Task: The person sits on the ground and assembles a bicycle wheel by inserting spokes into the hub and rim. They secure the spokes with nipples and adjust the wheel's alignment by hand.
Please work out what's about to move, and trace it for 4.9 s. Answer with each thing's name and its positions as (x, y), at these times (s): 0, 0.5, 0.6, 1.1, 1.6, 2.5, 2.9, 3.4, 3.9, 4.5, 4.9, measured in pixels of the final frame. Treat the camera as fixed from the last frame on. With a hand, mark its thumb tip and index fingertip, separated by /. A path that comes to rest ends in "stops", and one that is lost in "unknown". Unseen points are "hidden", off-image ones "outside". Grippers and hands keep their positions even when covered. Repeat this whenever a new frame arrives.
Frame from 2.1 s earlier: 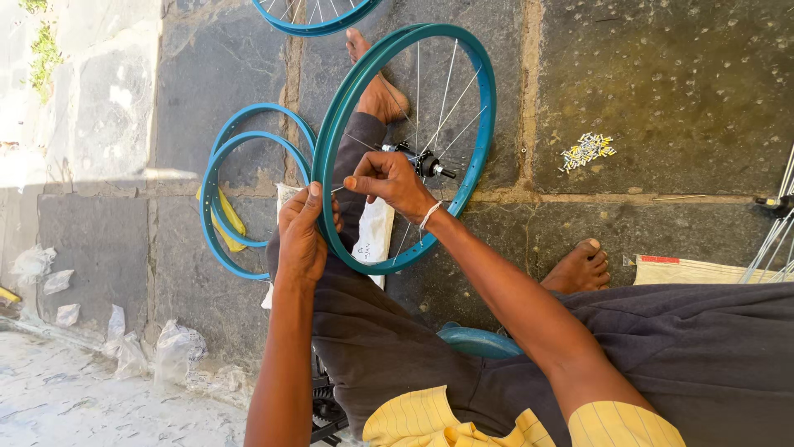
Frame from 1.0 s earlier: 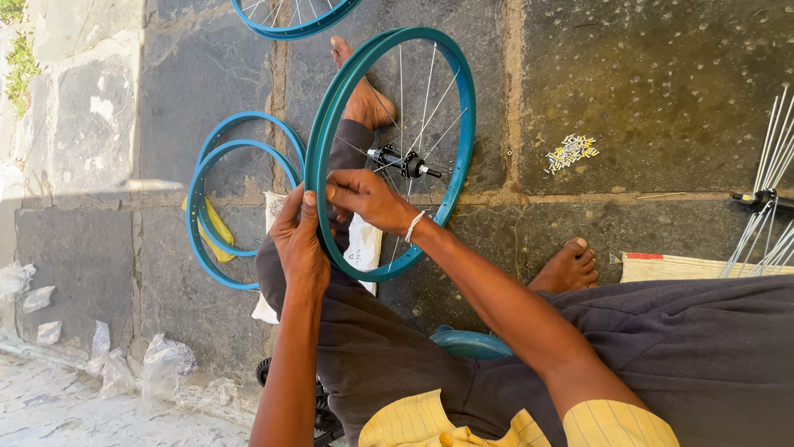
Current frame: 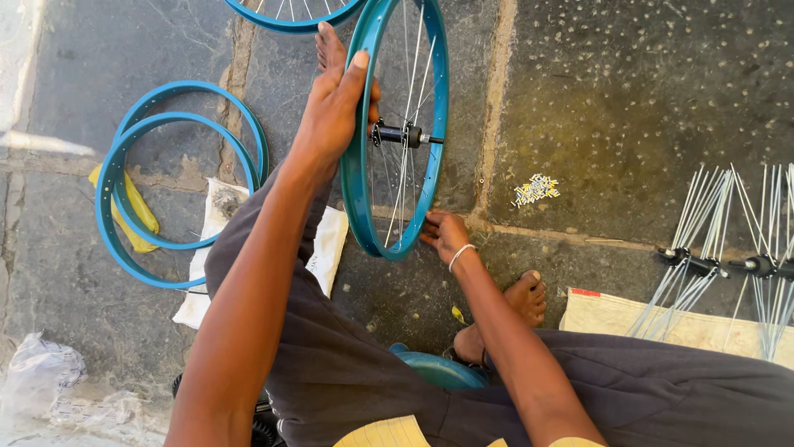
partly laced teal bicycle wheel: (395, 118) (405, 111) (404, 114) (399, 187) (406, 190) (397, 155) (393, 157) (392, 157) (392, 127) (407, 134) (413, 154)
left hand: (362, 55)/(375, 88) (382, 7)/(396, 63) (377, 16)/(389, 72) (322, 219)/(335, 247) (325, 224)/(349, 245) (320, 205)/(321, 178) (311, 204)/(316, 180) (312, 202)/(319, 175) (396, 196)/(368, 167) (407, 223)/(384, 201) (425, 225)/(402, 187)
right hand: (431, 213)/(426, 212) (428, 214)/(427, 211) (428, 214)/(426, 212) (443, 186)/(447, 184) (448, 191)/(449, 190) (335, 211)/(325, 195) (320, 204)/(308, 195) (339, 215)/(324, 188) (406, 194)/(406, 193) (355, 170)/(355, 163) (376, 131)/(373, 128)

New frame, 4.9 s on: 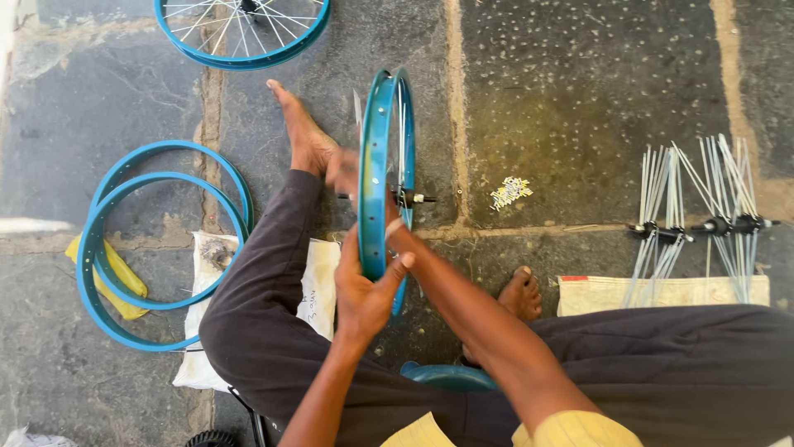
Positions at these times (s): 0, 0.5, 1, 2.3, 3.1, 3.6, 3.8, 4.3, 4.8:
partly laced teal bicycle wheel: (386, 186) (382, 186) (386, 184) (383, 179) (413, 170) (424, 178) (420, 187) (408, 196) (408, 201)
small spoke nipple: hidden hidden hidden hidden hidden hidden (480, 183) (430, 215) hidden
left hand: (411, 255)/(383, 221) (399, 264)/(368, 214) (410, 252)/(377, 204) (418, 234)/(386, 215) (457, 221)/(433, 217) (460, 225)/(438, 216) (463, 225)/(441, 217) (463, 225)/(445, 211) (424, 212)/(419, 203)
right hand: (345, 167)/(341, 163) (396, 224)/(385, 236) (375, 240)/(375, 225) (467, 196)/(471, 180) (516, 230)/(523, 217) (519, 174)/(524, 189) (494, 182)/(494, 165) (438, 218)/(423, 186) (468, 178)/(469, 173)

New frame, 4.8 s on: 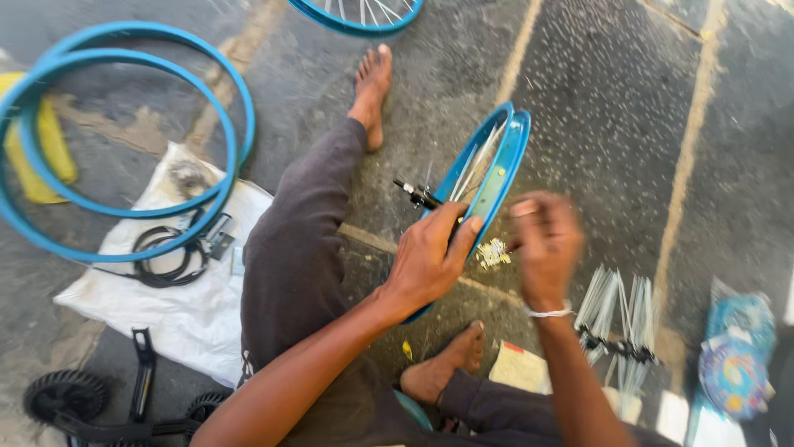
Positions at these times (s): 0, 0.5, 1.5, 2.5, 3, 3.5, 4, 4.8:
partly laced teal bicycle wheel: (464, 205) (445, 199) (428, 191) (484, 196) (475, 194) (467, 200) (476, 197) (451, 194)
small spoke nipple: hidden hidden hidden hidden (506, 220) (484, 227) hidden hidden
left hand: (479, 221)/(470, 211) (388, 215)/(390, 189) (359, 202)/(359, 178) (497, 259)/(462, 250) (509, 247)/(482, 224) (496, 250)/(484, 225) (452, 230)/(452, 204) (375, 215)/(375, 192)
right hand: (517, 210)/(515, 205) (387, 224)/(371, 205) (362, 209)/(349, 211) (465, 256)/(469, 255) (516, 227)/(514, 214) (494, 234)/(490, 212) (461, 229)/(452, 216) (382, 227)/(367, 204)

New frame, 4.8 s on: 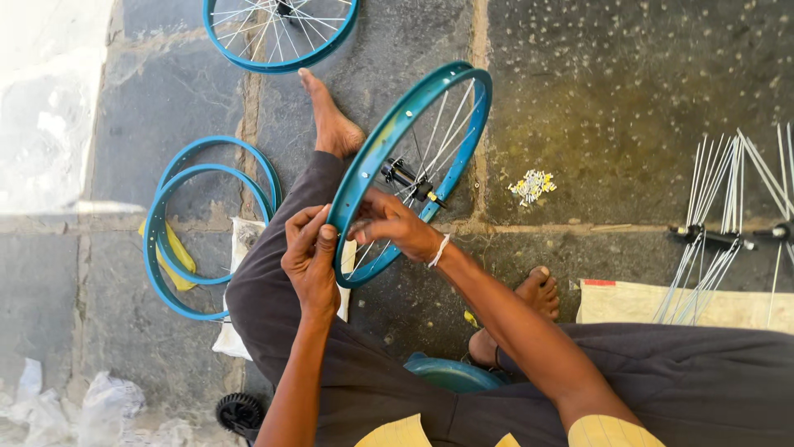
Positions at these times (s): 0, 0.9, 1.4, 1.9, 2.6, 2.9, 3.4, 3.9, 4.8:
partly laced teal bicycle wheel: (411, 174) (411, 176) (411, 174) (410, 174) (406, 150) (421, 157) (428, 144) (411, 170) (414, 152)
left hand: (331, 229)/(330, 209) (328, 236)/(325, 213) (327, 236)/(326, 213) (330, 235)/(328, 213) (371, 100)/(358, 136) (420, 123)/(422, 91) (416, 128)/(429, 66) (424, 154)/(381, 74) (407, 173)/(388, 152)
right hand: (354, 234)/(340, 219) (345, 238)/(331, 227) (349, 231)/(336, 221) (346, 238)/(332, 230) (478, 140)/(471, 135) (631, 139)/(632, 128) (657, 136)/(660, 123) (493, 111)/(499, 114) (472, 156)/(468, 152)

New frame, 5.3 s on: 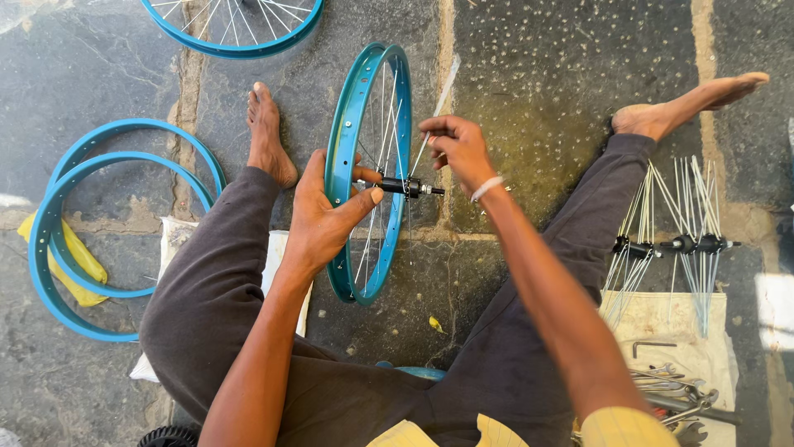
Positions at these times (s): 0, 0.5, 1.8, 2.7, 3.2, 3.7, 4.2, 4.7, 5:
partly laced teal bicycle wheel: (368, 174) (372, 167) (373, 174) (375, 179) (381, 181) (401, 187) (395, 180) stops
left hand: (380, 191)/(358, 158) (399, 179)/(370, 144) (399, 184)/(370, 150) (392, 194)/(370, 145) (409, 209)/(385, 170) (431, 242)/(410, 210) (430, 245)/(406, 212) (432, 249)/(413, 221) (441, 253)/(421, 221)
right hand: (429, 138)/(419, 128) (407, 203)/(415, 204) (408, 194)/(415, 207) (408, 200)/(405, 191) (414, 200)/(414, 185) (496, 219)/(501, 218) (501, 218)/(504, 213) (491, 206)/(497, 200) (493, 162)/(489, 161)

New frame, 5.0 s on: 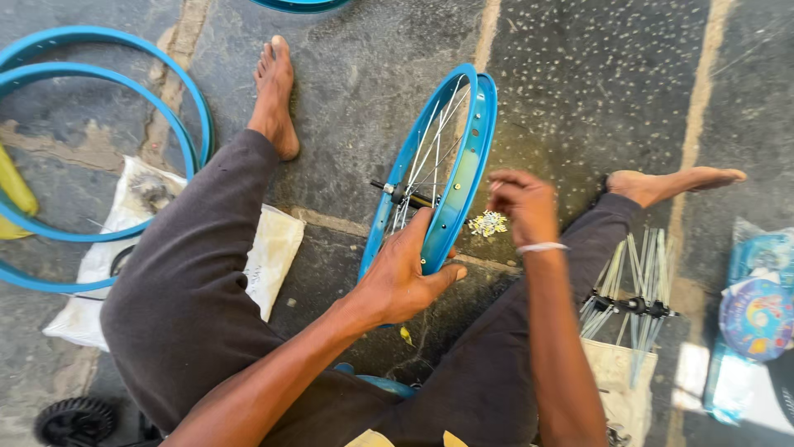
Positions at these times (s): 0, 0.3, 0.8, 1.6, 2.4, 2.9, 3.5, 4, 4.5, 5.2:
partly laced teal bicycle wheel: (429, 190) (423, 201) (413, 208) (408, 204) (410, 203) (407, 193) (401, 182) stops
small spoke nipple: (490, 183) (459, 222) (451, 225) hidden hidden hidden hidden hidden hidden hidden
left hand: (461, 270)/(446, 233) (459, 274)/(449, 227) (460, 272)/(448, 228) (454, 269)/(449, 213) (389, 207)/(391, 174) (357, 191)/(360, 174) (348, 185)/(355, 190) (342, 171)/(336, 193) (337, 165)/(331, 188) (342, 170)/(336, 191)
right hand: (499, 185)/(494, 182) (461, 223)/(461, 210) (452, 226)/(458, 198) (448, 227)/(439, 209) (392, 203)/(378, 223) (369, 200)/(368, 230) (360, 189)/(346, 219) stops

